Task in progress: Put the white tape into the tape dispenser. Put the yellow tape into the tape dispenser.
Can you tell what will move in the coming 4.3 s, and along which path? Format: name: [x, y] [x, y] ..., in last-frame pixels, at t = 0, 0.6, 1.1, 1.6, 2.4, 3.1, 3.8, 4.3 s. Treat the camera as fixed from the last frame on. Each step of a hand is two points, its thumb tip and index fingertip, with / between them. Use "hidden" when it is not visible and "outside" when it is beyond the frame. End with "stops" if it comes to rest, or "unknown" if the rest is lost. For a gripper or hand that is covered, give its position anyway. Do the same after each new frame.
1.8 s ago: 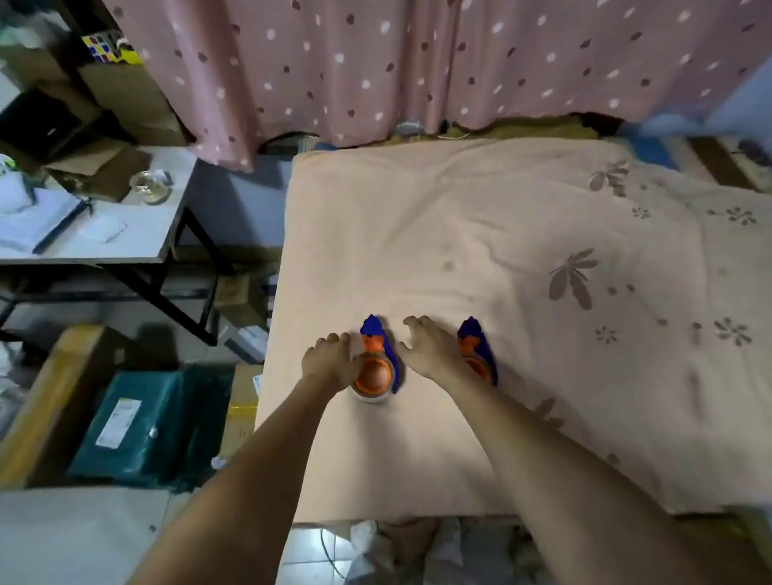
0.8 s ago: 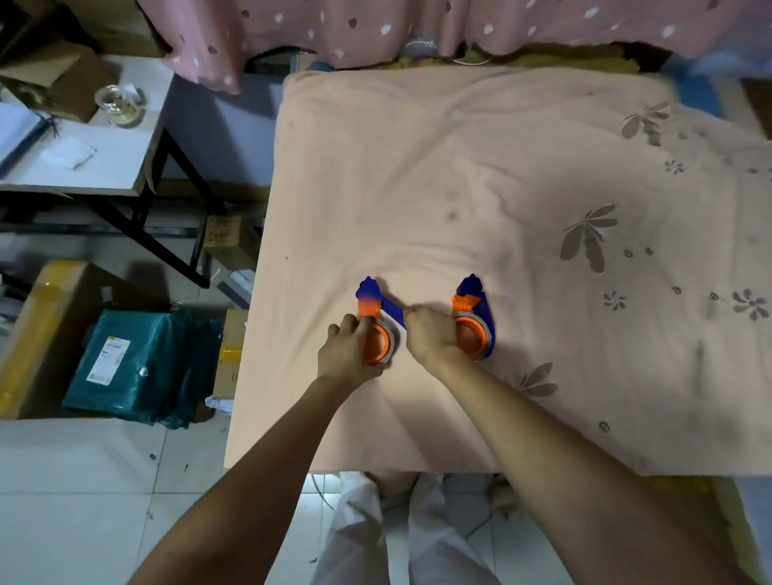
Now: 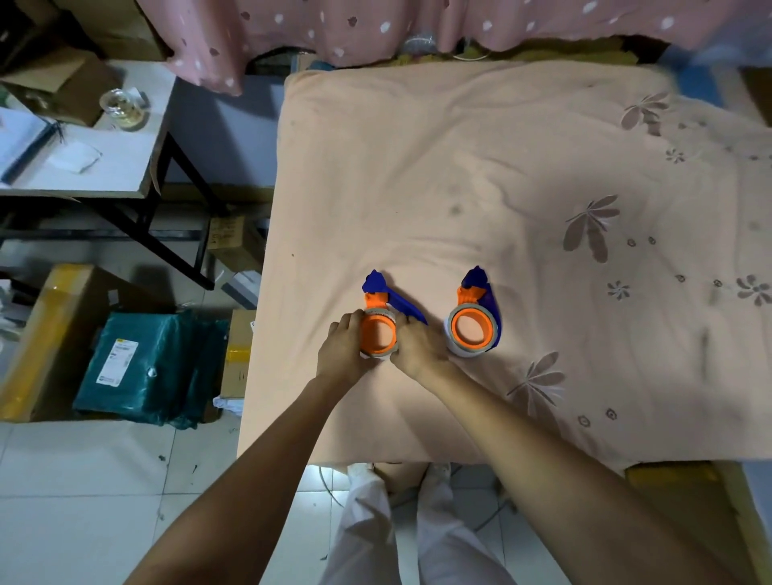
white tape roll: [379, 334] [395, 317] [503, 329] outside outside outside outside outside
left hand: [388, 356]/[364, 315] [404, 346]/[383, 296] [492, 325]/[498, 308] outside outside outside outside outside
right hand: [396, 342]/[395, 327] [400, 323]/[406, 300] [537, 335]/[528, 315] outside outside outside outside outside

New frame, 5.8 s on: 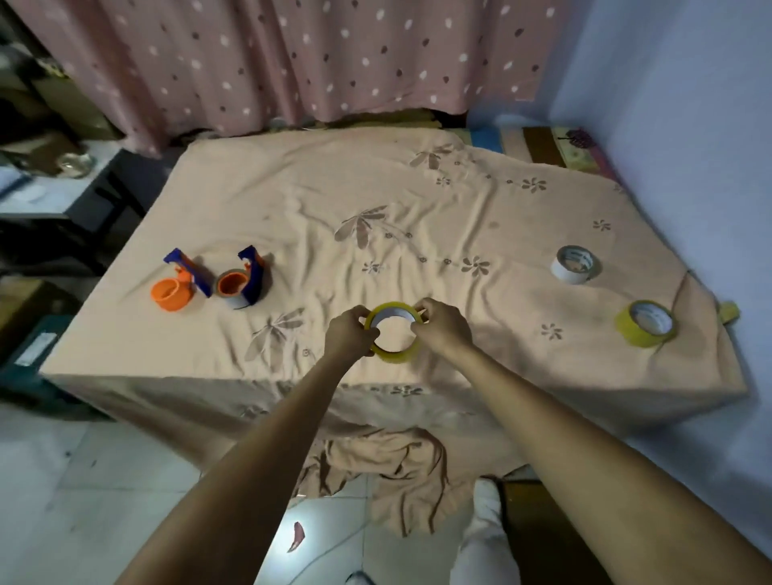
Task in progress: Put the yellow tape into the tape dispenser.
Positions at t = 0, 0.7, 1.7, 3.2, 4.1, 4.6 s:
yellow tape roll: [394, 332] [229, 290] [136, 261] [155, 292] [163, 295] [152, 280]
left hand: [372, 333]/[373, 322] [210, 295]/[208, 287] [132, 259]/[131, 259] [148, 294]/[150, 294] [156, 300]/[151, 298] [137, 259]/[141, 276]
right hand: [415, 325]/[411, 316] [251, 280]/[253, 280] [157, 259]/[160, 259] [174, 288]/[179, 286] [174, 292]/[190, 291] [172, 286]/[179, 287]

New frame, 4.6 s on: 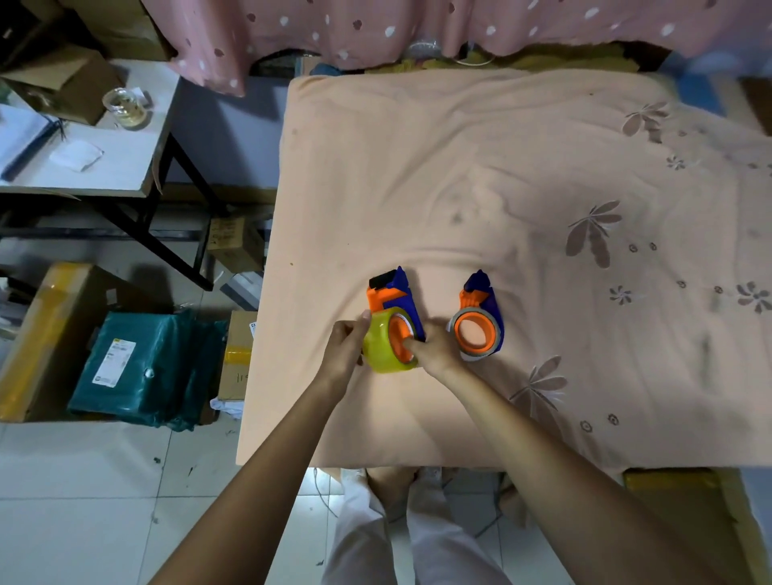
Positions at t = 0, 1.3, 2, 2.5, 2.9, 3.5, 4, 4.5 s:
blue and orange tape dispenser: [394, 317] [390, 303] [393, 301] [399, 309] [398, 299] [394, 296] [385, 295] [381, 292]
yellow tape roll: [390, 340] [386, 339] [389, 339] [395, 345] [397, 336] [395, 332] [387, 331] [381, 327]
left hand: [370, 312]/[370, 332] [395, 328]/[404, 326] [401, 335]/[409, 325] [405, 329]/[413, 332] [407, 335]/[414, 324] [404, 333]/[406, 321] [386, 315]/[400, 316] [376, 300]/[396, 306]
right hand: [405, 341]/[407, 338] [392, 303]/[390, 311] [396, 312]/[394, 303] [411, 313]/[410, 314] [406, 307]/[407, 301] [398, 299]/[401, 304] [392, 313]/[398, 306] [384, 317]/[387, 307]

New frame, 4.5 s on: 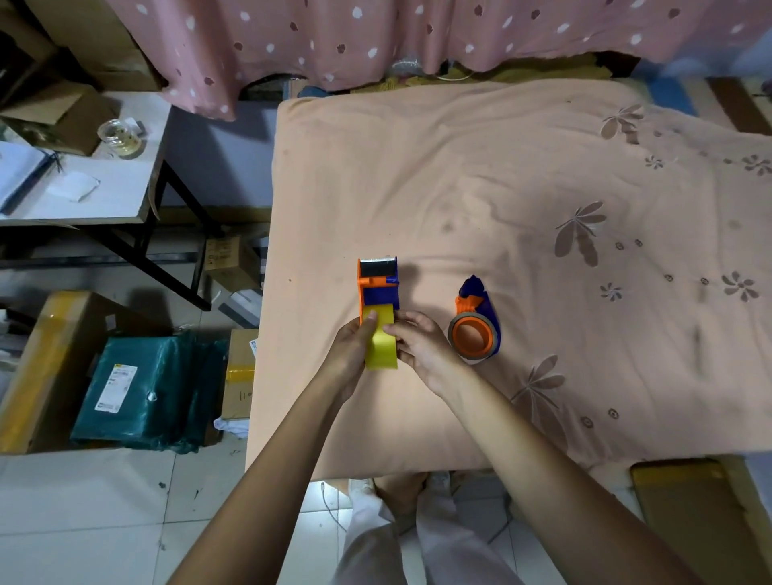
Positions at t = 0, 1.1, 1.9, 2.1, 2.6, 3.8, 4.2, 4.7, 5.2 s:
blue and orange tape dispenser: [379, 303] [385, 312] [389, 315] [393, 316] [404, 318] [410, 315] [414, 316] [419, 318] [424, 316]
yellow tape roll: [381, 337] [389, 345] [393, 349] [395, 350] [404, 353] [413, 350] stops
left hand: [375, 311]/[394, 315] [382, 319]/[401, 324] [397, 362]/[411, 336] [404, 357]/[411, 337] [414, 359]/[419, 342] [423, 358]/[424, 335] [422, 357]/[428, 337] [422, 359]/[433, 339] [422, 367]/[432, 339]
right hand: [383, 327]/[386, 317] [391, 327]/[395, 324] [395, 329]/[393, 326] [399, 328]/[403, 330] [417, 298]/[417, 304] [426, 277]/[425, 280] [414, 268]/[417, 271] [419, 265]/[425, 265] [444, 248]/[443, 254]

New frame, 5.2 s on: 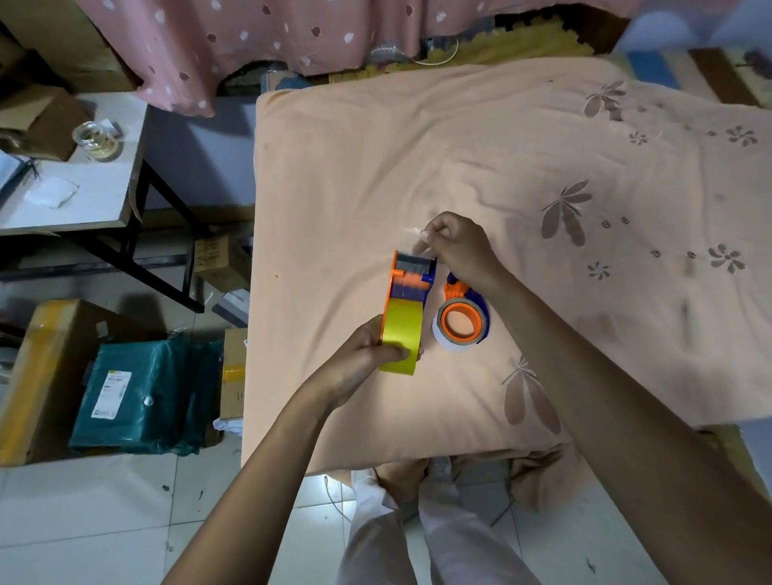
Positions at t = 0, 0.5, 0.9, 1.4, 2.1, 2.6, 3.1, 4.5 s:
blue and orange tape dispenser: [408, 302] [413, 313] [413, 325] [390, 302] [366, 288] [360, 290] [378, 362] [344, 313]
yellow tape roll: [402, 335] [402, 346] [397, 350] [365, 326] [344, 309] [338, 308] [346, 373] [321, 334]
left hand: [408, 352]/[418, 325] [415, 347]/[418, 342] [407, 363]/[409, 340] [355, 314]/[367, 317] [312, 293]/[326, 292] [293, 284]/[318, 290] [315, 329]/[332, 356] [270, 304]/[298, 327]
right hand: [425, 233]/[425, 239] [448, 217]/[440, 220] [468, 232]/[456, 227] [454, 277]/[446, 258] [421, 294]/[426, 283] [431, 288]/[432, 297] [479, 261]/[480, 269] [469, 294]/[473, 304]

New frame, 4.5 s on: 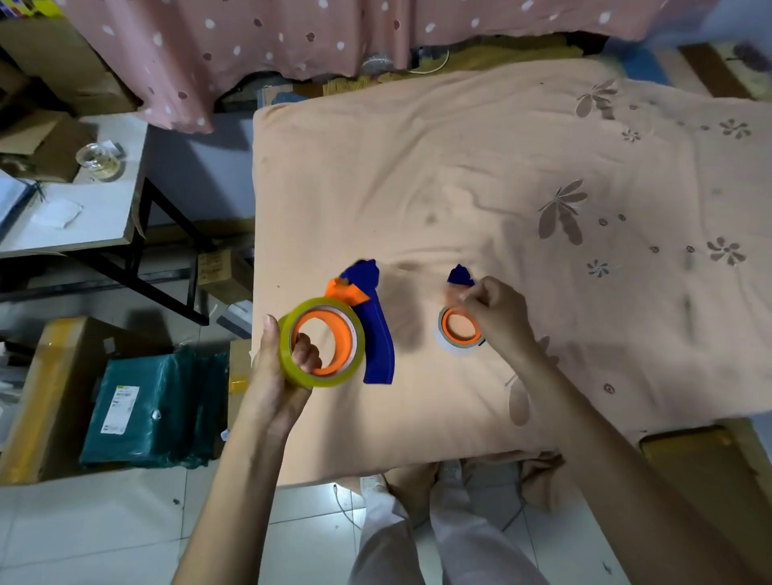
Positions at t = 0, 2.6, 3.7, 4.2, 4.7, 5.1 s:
blue and orange tape dispenser: [344, 322] [675, 238] [622, 247] stops
yellow tape roll: [322, 343] [663, 261] [618, 265] stops
left hand: [271, 315]/[299, 337] [648, 254]/[625, 283] [602, 267]/[593, 279] [597, 268]/[588, 281] [598, 268]/[582, 276] [608, 271]/[586, 286]
right hand: [468, 297]/[472, 307] [675, 264]/[690, 278] [631, 271]/[645, 275] [630, 273]/[644, 277] [647, 285]/[648, 279] [649, 289]/[646, 285]

